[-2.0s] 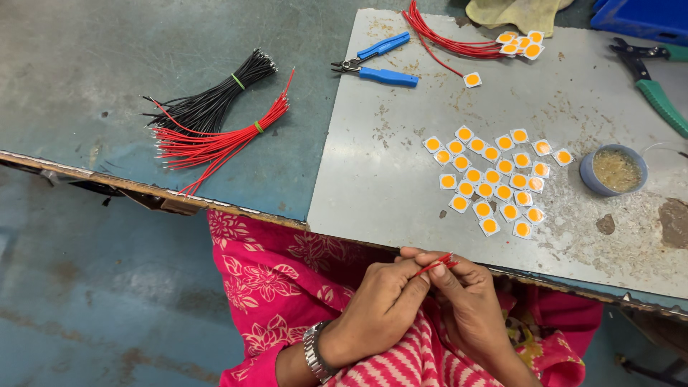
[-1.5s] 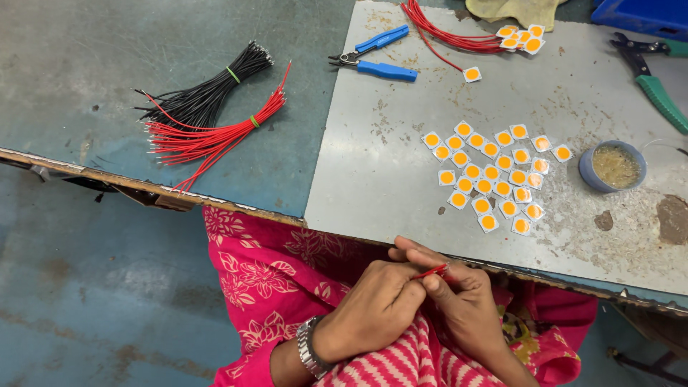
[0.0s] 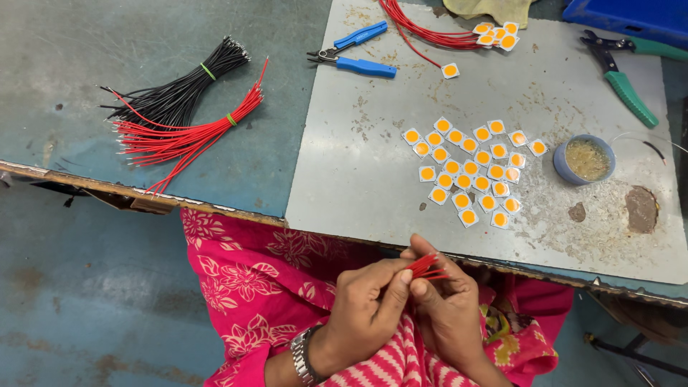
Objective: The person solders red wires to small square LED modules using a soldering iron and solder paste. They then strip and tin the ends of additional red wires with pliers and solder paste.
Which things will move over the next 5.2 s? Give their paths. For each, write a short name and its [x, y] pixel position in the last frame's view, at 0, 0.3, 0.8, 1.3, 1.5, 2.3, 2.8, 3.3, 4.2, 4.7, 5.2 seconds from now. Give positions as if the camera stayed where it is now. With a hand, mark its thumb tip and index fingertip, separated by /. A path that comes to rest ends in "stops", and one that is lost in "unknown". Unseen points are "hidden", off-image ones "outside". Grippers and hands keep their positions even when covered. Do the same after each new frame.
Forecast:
small bunch of red wires: [421, 267] [425, 264] [415, 260] [417, 263] [417, 263] [419, 267] [413, 258] [411, 255] [381, 241] [370, 245] [369, 248]
left hand: [407, 273]/[417, 265] [412, 275]/[423, 268] [408, 269]/[420, 268] [409, 266]/[422, 260] [408, 268]/[421, 264] [411, 271]/[419, 273] [403, 264]/[416, 267] [405, 263]/[418, 268] [365, 254]/[375, 268] [362, 253]/[375, 263] [365, 259]/[370, 266]
right hand: [417, 281]/[418, 245] [426, 275]/[453, 233] [418, 268]/[422, 240] [421, 275]/[456, 225] [421, 273]/[460, 220] [433, 268]/[469, 229] [423, 267]/[436, 231] [415, 265]/[423, 229] [378, 245]/[370, 222] [380, 247]/[379, 208] [380, 250]/[375, 232]

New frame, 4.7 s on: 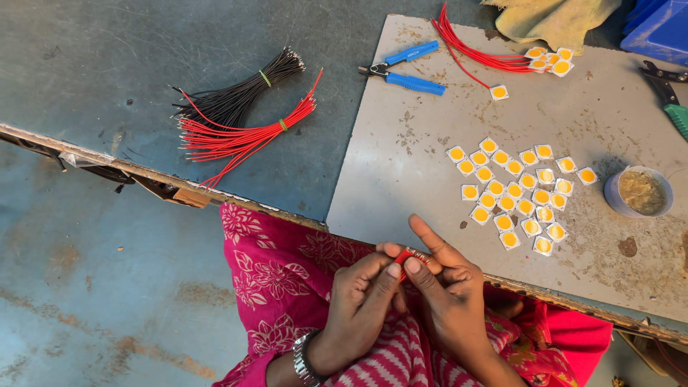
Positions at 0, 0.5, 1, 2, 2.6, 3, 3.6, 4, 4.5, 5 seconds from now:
small bunch of red wires: [403, 259] [402, 262] [396, 257] [365, 245] [363, 248] [384, 266] [389, 273] stops
blue-handled wire cutters: [401, 70] [401, 70] [401, 70] [431, 54] [523, 101] [457, 306] [456, 299] stops
left hand: [395, 267]/[407, 278] [398, 273]/[402, 281] [396, 268]/[401, 273] [366, 248]/[368, 254] [368, 248]/[374, 244] [389, 270]/[391, 251] [391, 279]/[400, 253] stops
right hand: [413, 262]/[413, 223] [413, 265]/[407, 247] [415, 263]/[405, 258] [431, 80]/[422, 33] [540, 82]/[509, 54] [474, 315]/[447, 286] [464, 303]/[445, 281] [464, 303]/[446, 277] [466, 306]/[449, 281] [460, 303]/[439, 282]

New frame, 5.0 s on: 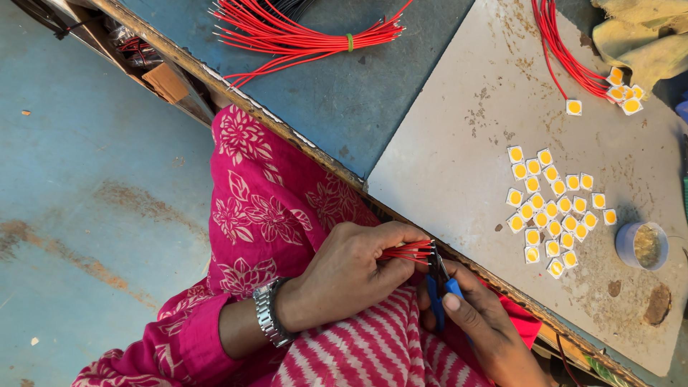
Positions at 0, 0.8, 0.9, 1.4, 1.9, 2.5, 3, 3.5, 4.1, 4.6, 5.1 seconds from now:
small bunch of red wires: [405, 253] [311, 197] [313, 195] [320, 195] [363, 204] [384, 209] [386, 213] [480, 217] [505, 283] [483, 281] [476, 277]
blue-handled wire cutters: [443, 287] [459, 157] [456, 115] [458, 95] stops
left hand: [409, 259]/[426, 237] [311, 198]/[326, 193] [315, 197]/[328, 195] [320, 194]/[331, 202] [361, 201]/[374, 212] [385, 209]/[396, 221] [384, 212]/[390, 228] [455, 228]/[457, 220] [502, 288]/[505, 294] [477, 291]/[477, 297] [474, 291]/[480, 292]
right hand: [449, 297]/[427, 269] [449, 171]/[439, 135] [441, 136]/[445, 96] [454, 142]/[464, 99] [526, 255]/[511, 219] [538, 295]/[527, 259] [546, 287]/[534, 254] [565, 316]/[550, 272] [504, 289]/[486, 273] [480, 288]/[466, 264] [476, 284]/[456, 266]

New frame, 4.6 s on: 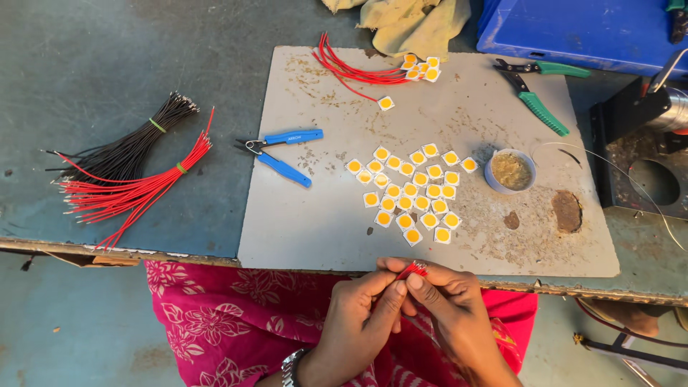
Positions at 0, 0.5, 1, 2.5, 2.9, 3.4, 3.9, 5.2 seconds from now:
small bunch of red wires: [411, 272] [406, 271] [398, 269] [397, 275] [396, 276] [398, 276] [398, 278] [408, 282]
right hand: [413, 280]/[393, 265] [412, 278]/[393, 270] [413, 277]/[390, 263] [405, 279]/[389, 266] [411, 275]/[385, 263] [415, 279]/[394, 263] [417, 278]/[399, 267] [412, 288]/[425, 245]

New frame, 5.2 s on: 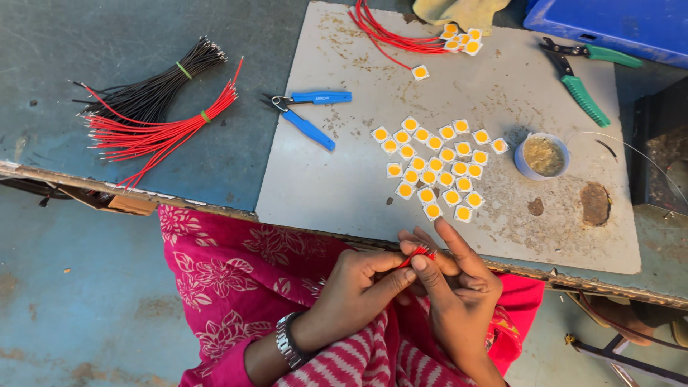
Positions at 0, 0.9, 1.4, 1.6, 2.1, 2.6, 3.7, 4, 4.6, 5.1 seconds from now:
small bunch of red wires: [415, 257] [409, 254] [410, 253] [408, 252] [399, 251] [405, 254] [395, 232] [392, 226] [417, 197] [422, 235]
left hand: [412, 271]/[416, 278] [409, 269]/[417, 278] [409, 268]/[421, 269] [408, 263]/[419, 259] [398, 261]/[406, 273] [400, 267]/[407, 278] [383, 278]/[362, 219] [370, 246]/[325, 162] [412, 222]/[423, 233] [413, 255]/[412, 263]
right hand: [419, 263]/[437, 224] [419, 262]/[414, 255] [419, 258]/[414, 257] [419, 256]/[412, 253] [409, 250]/[401, 237] [404, 260]/[412, 221] [412, 222]/[423, 187] [401, 217]/[417, 180] [421, 199]/[440, 162] [421, 241]/[435, 197]

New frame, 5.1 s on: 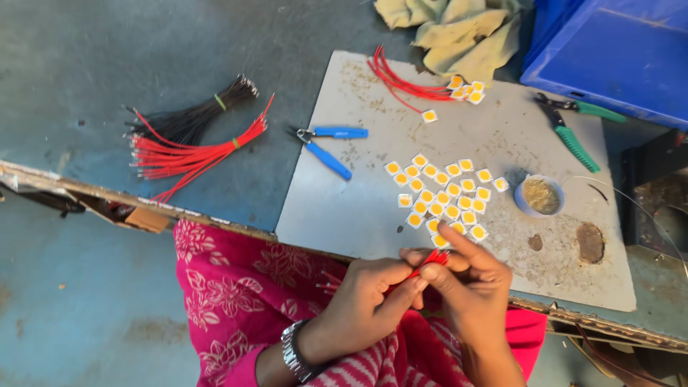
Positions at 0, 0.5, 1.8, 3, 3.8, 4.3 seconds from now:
small bunch of red wires: [428, 263] [415, 266] [419, 267] [422, 251] [439, 251] [447, 257]
left hand: [420, 281]/[418, 289] [414, 280]/[411, 299] [419, 277]/[415, 294] [418, 263]/[409, 269] [437, 265]/[434, 254] [450, 269]/[435, 262]
right hand: [427, 269]/[440, 228] [416, 271]/[421, 243] [426, 268]/[436, 233] [431, 254]/[417, 245] [451, 244]/[439, 240] [471, 250]/[453, 245]

